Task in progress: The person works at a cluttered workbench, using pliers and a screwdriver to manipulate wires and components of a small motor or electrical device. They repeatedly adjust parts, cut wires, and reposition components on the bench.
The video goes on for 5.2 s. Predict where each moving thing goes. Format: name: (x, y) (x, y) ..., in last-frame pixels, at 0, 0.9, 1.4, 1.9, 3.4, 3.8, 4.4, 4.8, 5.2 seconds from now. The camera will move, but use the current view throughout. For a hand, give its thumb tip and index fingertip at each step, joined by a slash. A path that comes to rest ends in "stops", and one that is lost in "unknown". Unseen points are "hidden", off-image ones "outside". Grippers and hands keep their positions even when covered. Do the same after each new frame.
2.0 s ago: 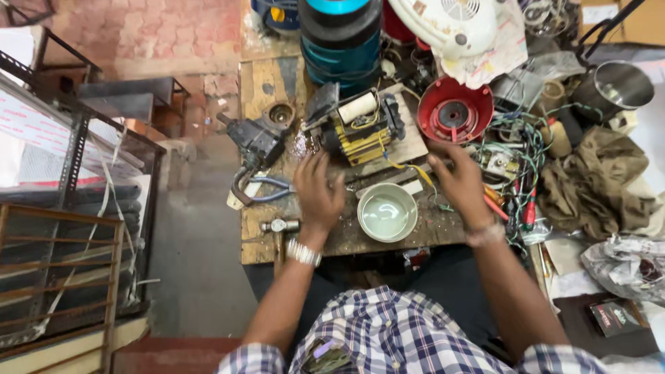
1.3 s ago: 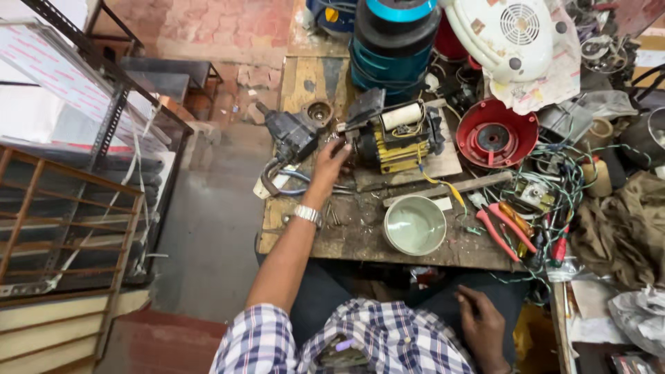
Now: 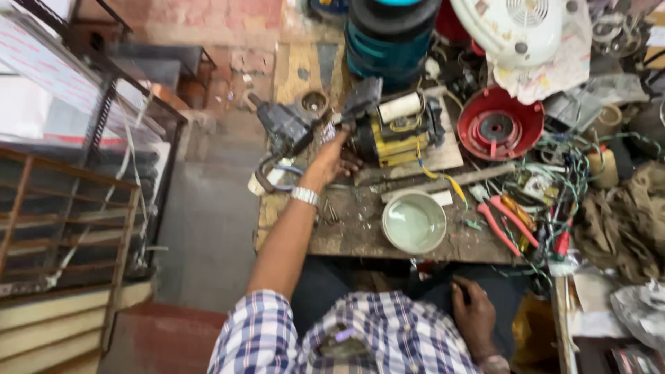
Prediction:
olive-brown cloth rag: (621, 223) (621, 223) (621, 223) (621, 223) (621, 223) (621, 223) (621, 223) outside (500, 251)
left hand: (349, 130)/(354, 138) (349, 135)/(352, 138) (350, 134)/(351, 141) (351, 138)/(352, 139) (329, 159)/(319, 133) (330, 165)/(314, 131) (323, 165)/(309, 123) (379, 154)/(375, 137) (529, 277)/(538, 253)
right hand: (455, 286)/(457, 279) (456, 284)/(458, 277) (458, 283)/(459, 276) (460, 281)/(462, 275) (450, 277)/(452, 270) (448, 276)/(449, 269) (591, 225)/(624, 205) outside (511, 242)/(540, 216)

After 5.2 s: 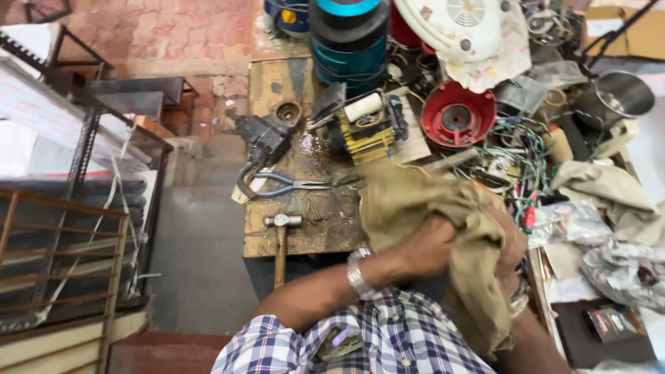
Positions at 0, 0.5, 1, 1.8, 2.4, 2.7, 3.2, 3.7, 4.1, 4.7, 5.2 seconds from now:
olive-brown cloth rag: (447, 229) (561, 216) (440, 191) (496, 250) (572, 155) stops
pale plastic tub of liquid: (383, 206) (383, 206) (383, 206) (383, 206) (383, 206) (362, 211) (253, 90) (268, 62) (273, 58) stops
left hand: (481, 252)/(489, 228) (471, 261)/(483, 209) (419, 196)/(422, 179) (477, 266)/(494, 224) (369, 242)/(369, 212) (345, 235)/(342, 221) (256, 109)/(235, 98) (274, 76)/(260, 68) (255, 147)/(250, 144) (282, 236)/(260, 223) (375, 146)/(357, 116)
right hand: (460, 220)/(480, 192) (501, 240)/(511, 215) (468, 251)/(492, 214) (487, 239)/(500, 220) (530, 197)/(535, 189) (436, 235)/(434, 223) (426, 265)/(426, 246) (444, 266)/(450, 250) (443, 263)/(447, 250) (441, 261)/(443, 248) (445, 217)/(445, 204)

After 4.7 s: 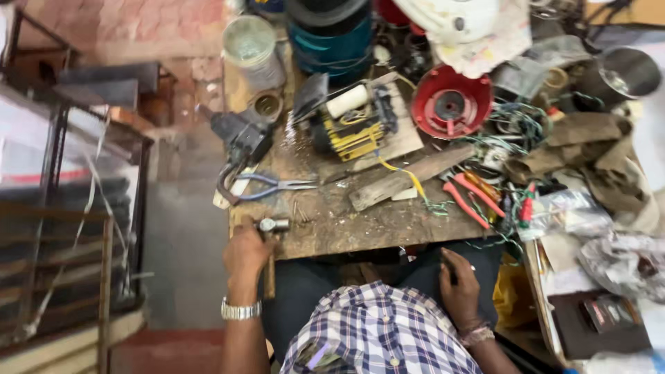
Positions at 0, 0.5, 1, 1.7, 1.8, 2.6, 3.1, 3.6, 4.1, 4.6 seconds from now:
weathered wooden slat: (410, 178) (410, 178) (410, 178) (414, 177) (406, 172) (393, 191) stops
yellow and black electric motor: (351, 124) (351, 124) (368, 120) (364, 121) (363, 120) (365, 119) (359, 119) (360, 119) (360, 117) (365, 124)
left hand: (277, 238)/(254, 224) (377, 147)/(358, 115) (397, 104)/(376, 73) (392, 115)/(382, 77) (391, 113)/(381, 77) (388, 113)/(392, 78) (387, 115)/(388, 78) (388, 113)/(389, 78) (386, 112)/(388, 78) (390, 118)/(394, 93)
right hand: (444, 266)/(446, 254) (450, 223)/(451, 210) (418, 130)/(420, 119) (454, 182)/(446, 157) (454, 186)/(447, 159) (412, 133)/(415, 125) (396, 130)/(399, 102) (394, 134)/(398, 104) (393, 138)/(397, 101) (405, 149)/(410, 119)

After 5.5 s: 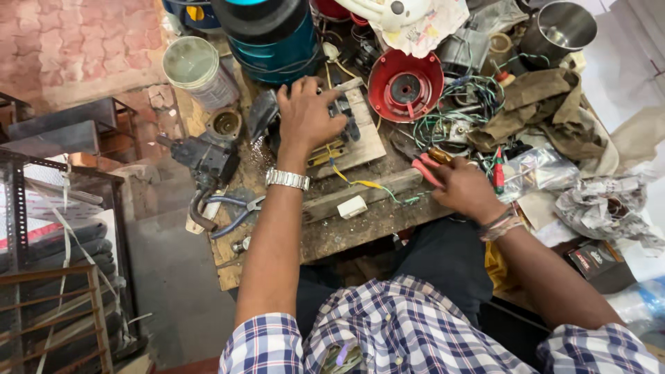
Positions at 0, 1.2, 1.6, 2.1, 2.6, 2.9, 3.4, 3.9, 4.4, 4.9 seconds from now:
red-handled pliers: (420, 161) (386, 111) (394, 107) (398, 121) (413, 133) (407, 136) (439, 168) (431, 172) stops
red and green screwdriver: (498, 172) (498, 172) (498, 172) (498, 172) (498, 172) (498, 172) (498, 172) (498, 172) (503, 157) (556, 137)
left hand: (340, 119)/(339, 94) (339, 121)/(338, 94) (342, 124)/(336, 94) (341, 123)/(337, 90) (339, 119)/(338, 91) (340, 119)/(339, 92) (340, 119)/(337, 92) (334, 120)/(335, 95) (338, 108)/(332, 80) (340, 107)/(332, 86)
right hand: (438, 189)/(438, 170) (428, 138)/(408, 110) (433, 129)/(411, 101) (424, 139)/(409, 120) (425, 163)/(418, 151) (423, 166)/(416, 152) (456, 196)/(439, 165) (439, 187)/(441, 170) (494, 171)/(508, 162) (551, 145)/(561, 133)

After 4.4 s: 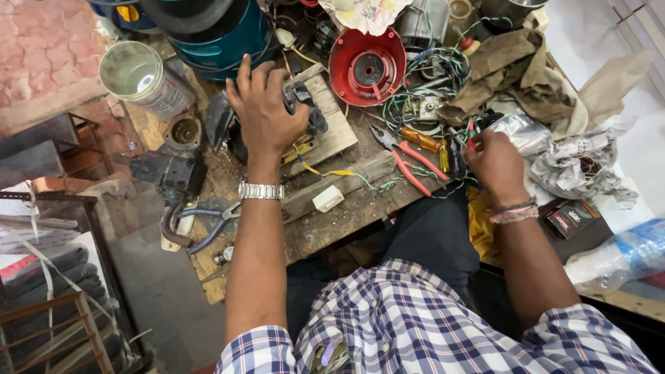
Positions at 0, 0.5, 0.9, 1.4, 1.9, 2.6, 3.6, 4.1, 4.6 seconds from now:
red-handled pliers: (407, 159) (407, 159) (407, 159) (407, 159) (392, 177) (402, 158) (354, 153) stops
red and green screwdriver: (471, 137) (516, 117) (429, 53) (273, 56) (275, 37) (243, 42) (255, 48) (273, 57) (283, 59)
yellow and black electric motor: (279, 122) (279, 122) (266, 135) stops
left hand: (297, 104)/(285, 75) (299, 104)/(287, 82) (307, 106)/(304, 80) (311, 107)/(308, 93) (304, 95)/(300, 88) (302, 88)/(291, 87) (305, 97)/(297, 93) (308, 101)/(303, 91) (310, 102)/(306, 95)
right hand: (465, 150)/(477, 140) (515, 122)/(523, 110) (437, 45)/(455, 18) (276, 67)/(254, 23) (380, 153)/(371, 140) (419, 178)/(420, 159) (385, 187)/(372, 159) stops

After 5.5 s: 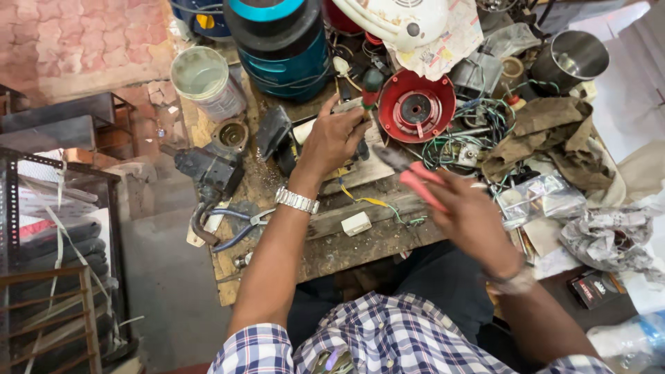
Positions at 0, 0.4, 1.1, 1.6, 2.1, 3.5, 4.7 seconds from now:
red-handled pliers: (412, 175) (460, 89) (475, 111) (390, 175) (389, 176) (390, 176) (438, 177)
red and green screwdriver: (370, 91) (372, 88) (359, 81) (349, 82) (361, 102) (362, 99) (318, 81)
left hand: (370, 124)/(364, 117) (371, 125)/(368, 113) (367, 123)/(361, 117) (364, 120)/(361, 113) (368, 128)/(369, 113) (369, 127)/(366, 121) (352, 104)/(348, 99)
right hand: (433, 211)/(427, 176) (466, 144)/(460, 115) (491, 169)/(499, 133) (409, 217)/(397, 191) (408, 218)/(397, 189) (408, 216)/(396, 188) (453, 204)/(452, 179)

